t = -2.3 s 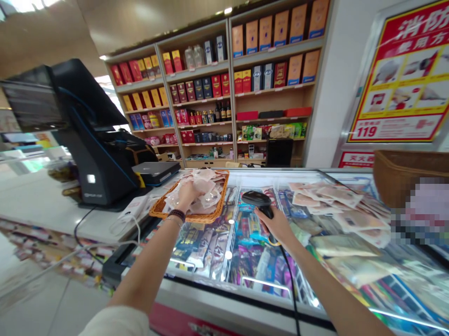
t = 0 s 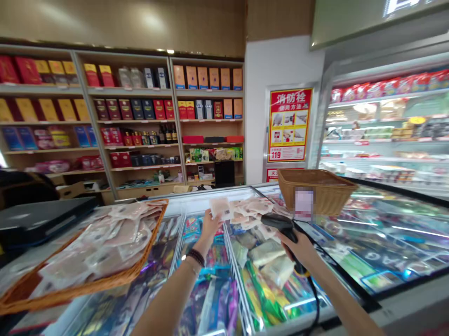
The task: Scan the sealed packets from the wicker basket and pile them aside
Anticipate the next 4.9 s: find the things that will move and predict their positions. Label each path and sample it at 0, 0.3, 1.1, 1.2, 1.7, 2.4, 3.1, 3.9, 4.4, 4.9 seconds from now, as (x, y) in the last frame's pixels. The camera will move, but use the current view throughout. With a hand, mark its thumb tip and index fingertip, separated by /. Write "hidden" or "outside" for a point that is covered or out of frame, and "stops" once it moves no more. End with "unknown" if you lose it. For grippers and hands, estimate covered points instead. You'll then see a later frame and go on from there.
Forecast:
black handheld barcode scanner: hidden (305, 229) (239, 225) (221, 225) (194, 234) (196, 234) (199, 233) (210, 226) (211, 233) (211, 233)
clear sealed packet with pinkish contents: (220, 207) (255, 201) hidden hidden hidden hidden hidden hidden hidden hidden
clear sealed packet with pinkish contents: hidden hidden hidden hidden hidden hidden (135, 238) (181, 217) (184, 226) (183, 227)
left hand: (223, 211)/(216, 209) (255, 205)/(248, 197) (193, 224)/(195, 218) (169, 224)/(172, 218) (119, 236)/(98, 234) (109, 241)/(93, 231) (139, 245)/(140, 238) (166, 217)/(166, 217) (180, 231)/(176, 225) (181, 231)/(175, 225)

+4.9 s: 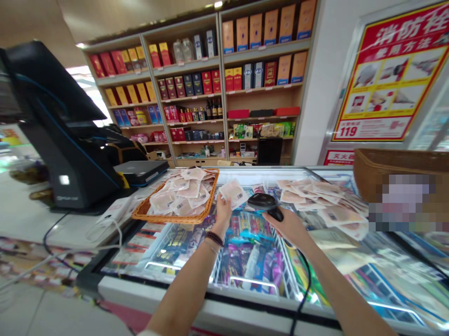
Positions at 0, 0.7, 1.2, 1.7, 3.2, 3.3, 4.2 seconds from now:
black handheld barcode scanner: (265, 203) (368, 209) (385, 217) (323, 200) (258, 198) (257, 198) (273, 196)
clear sealed packet with pinkish contents: (233, 194) (266, 188) (295, 183) hidden hidden hidden hidden
clear sealed packet with pinkish contents: hidden hidden hidden hidden (188, 188) (187, 189) (238, 183)
right hand: (264, 212)/(272, 221) (356, 214)/(365, 230) (373, 221)/(377, 240) (314, 206)/(321, 222) (251, 206)/(257, 216) (251, 206)/(257, 217) (266, 203)/(272, 214)

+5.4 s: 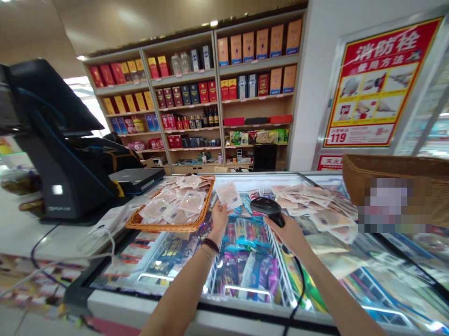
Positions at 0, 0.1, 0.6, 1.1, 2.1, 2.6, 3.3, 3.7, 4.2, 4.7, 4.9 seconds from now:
black handheld barcode scanner: (267, 208) (282, 208) (364, 218) (356, 219) (249, 203) (251, 204) (258, 202) (255, 204) (289, 200) (367, 214) (370, 213)
clear sealed packet with pinkish contents: (229, 196) (230, 196) (277, 186) (290, 190) hidden hidden hidden hidden hidden hidden hidden
clear sealed packet with round tan slice: hidden hidden hidden hidden (189, 200) (192, 195) (231, 201) (230, 202) (237, 198) (299, 207) (315, 228)
left hand: (227, 202)/(225, 199) (228, 202)/(227, 199) (276, 188)/(273, 188) unknown
right hand: (264, 216)/(271, 226) (279, 216)/(286, 227) (355, 224)/(364, 239) (347, 226)/(355, 240) (244, 211)/(251, 219) (245, 212)/(253, 220) (250, 208)/(259, 222) (248, 211)/(257, 224) (281, 206)/(290, 219) (352, 217)/(363, 234) (355, 216)/(367, 232)

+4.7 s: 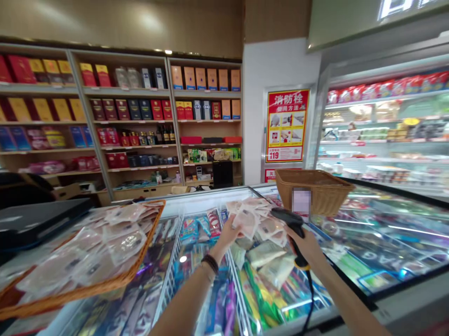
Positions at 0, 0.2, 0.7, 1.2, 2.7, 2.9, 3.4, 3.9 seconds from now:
black handheld barcode scanner: (289, 219) (290, 219) (236, 212) (197, 231) (204, 234) (202, 236) (218, 226) (282, 222)
clear sealed packet with round tan slice: (246, 222) (260, 240) (260, 246) stops
left hand: (245, 224)/(242, 217) (245, 238)/(247, 223) (185, 225)/(190, 222) (134, 251)/(114, 235) (179, 236)/(176, 228) (179, 236)/(175, 228) (182, 233)/(177, 229) unknown
right hand: (280, 225)/(289, 237) (281, 223)/(291, 235) (229, 219)/(237, 229) (189, 242)/(201, 250) (199, 244)/(208, 254) (199, 246)/(208, 257) (215, 235)/(223, 244) (276, 229)/(283, 239)

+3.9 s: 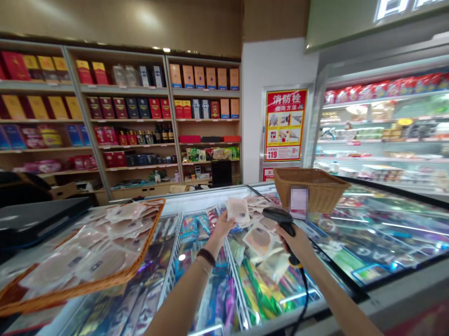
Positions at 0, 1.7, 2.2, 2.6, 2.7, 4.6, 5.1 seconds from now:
black handheld barcode scanner: (280, 218) (205, 227) (205, 226) (210, 224) (210, 224) (273, 213) (208, 219)
clear sealed packet with pinkish contents: hidden hidden (118, 228) (180, 227) (181, 227) hidden (276, 231)
right hand: (274, 225)/(282, 235) (198, 236)/(208, 244) (199, 235)/(208, 243) (203, 231)/(212, 242) (204, 232)/(213, 242) (267, 220)/(275, 231) (201, 227)/(210, 236)

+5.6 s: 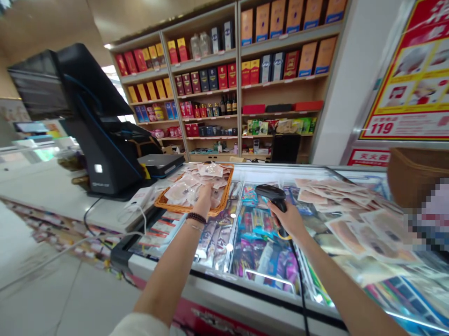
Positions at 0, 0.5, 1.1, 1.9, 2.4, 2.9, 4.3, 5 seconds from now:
black handheld barcode scanner: (272, 195) (274, 195) (278, 194) (280, 199) (287, 197) (387, 207) (274, 196) (275, 197)
clear sealed packet with pinkish contents: hidden (205, 191) (246, 178) (250, 187) (251, 187) (306, 184) (379, 217) (379, 217)
right hand: (265, 201)/(274, 212) (267, 202)/(275, 212) (273, 202)/(280, 212) (277, 207)/(284, 217) (283, 204)/(291, 215) (374, 213)/(386, 230) (268, 204)/(276, 214) (269, 204)/(277, 214)

